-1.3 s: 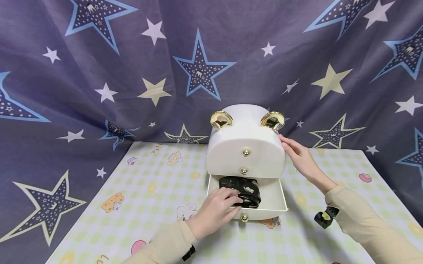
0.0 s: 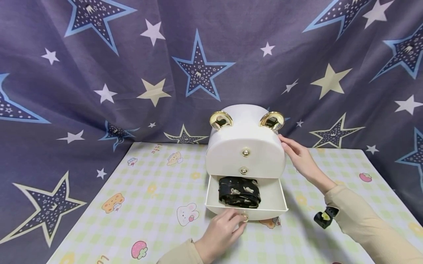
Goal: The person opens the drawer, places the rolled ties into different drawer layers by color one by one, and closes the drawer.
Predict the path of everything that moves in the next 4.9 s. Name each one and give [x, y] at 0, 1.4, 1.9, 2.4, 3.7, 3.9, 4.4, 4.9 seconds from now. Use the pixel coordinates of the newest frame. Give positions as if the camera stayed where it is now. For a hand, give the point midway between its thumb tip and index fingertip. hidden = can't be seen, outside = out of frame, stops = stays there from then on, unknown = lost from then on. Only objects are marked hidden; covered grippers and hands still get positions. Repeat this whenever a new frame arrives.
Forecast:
rolled black patterned tie: [239, 191] [239, 191] [239, 191] [239, 189] [240, 184] [239, 183] stops
white drawer with gold knob: [247, 208] [246, 208] [246, 207] [246, 203] [245, 193] [245, 192] [245, 189] [244, 186]
left hand: [240, 219] [241, 218] [240, 216] [239, 211] [239, 199] [239, 198] [239, 194] [238, 189]

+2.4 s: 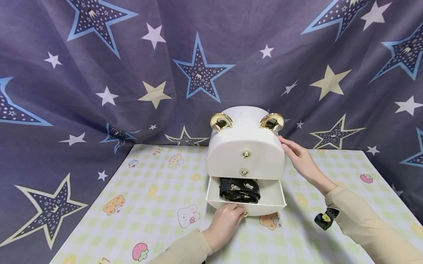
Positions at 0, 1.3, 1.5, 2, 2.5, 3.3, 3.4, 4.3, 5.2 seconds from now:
rolled black patterned tie: [240, 190] [240, 185] [240, 184] [239, 182] [239, 180] hidden hidden hidden hidden
white drawer with gold knob: [247, 204] [246, 194] [246, 193] [245, 190] [245, 187] stops
left hand: [240, 212] [239, 200] [240, 199] [239, 195] [239, 190] [239, 189] stops

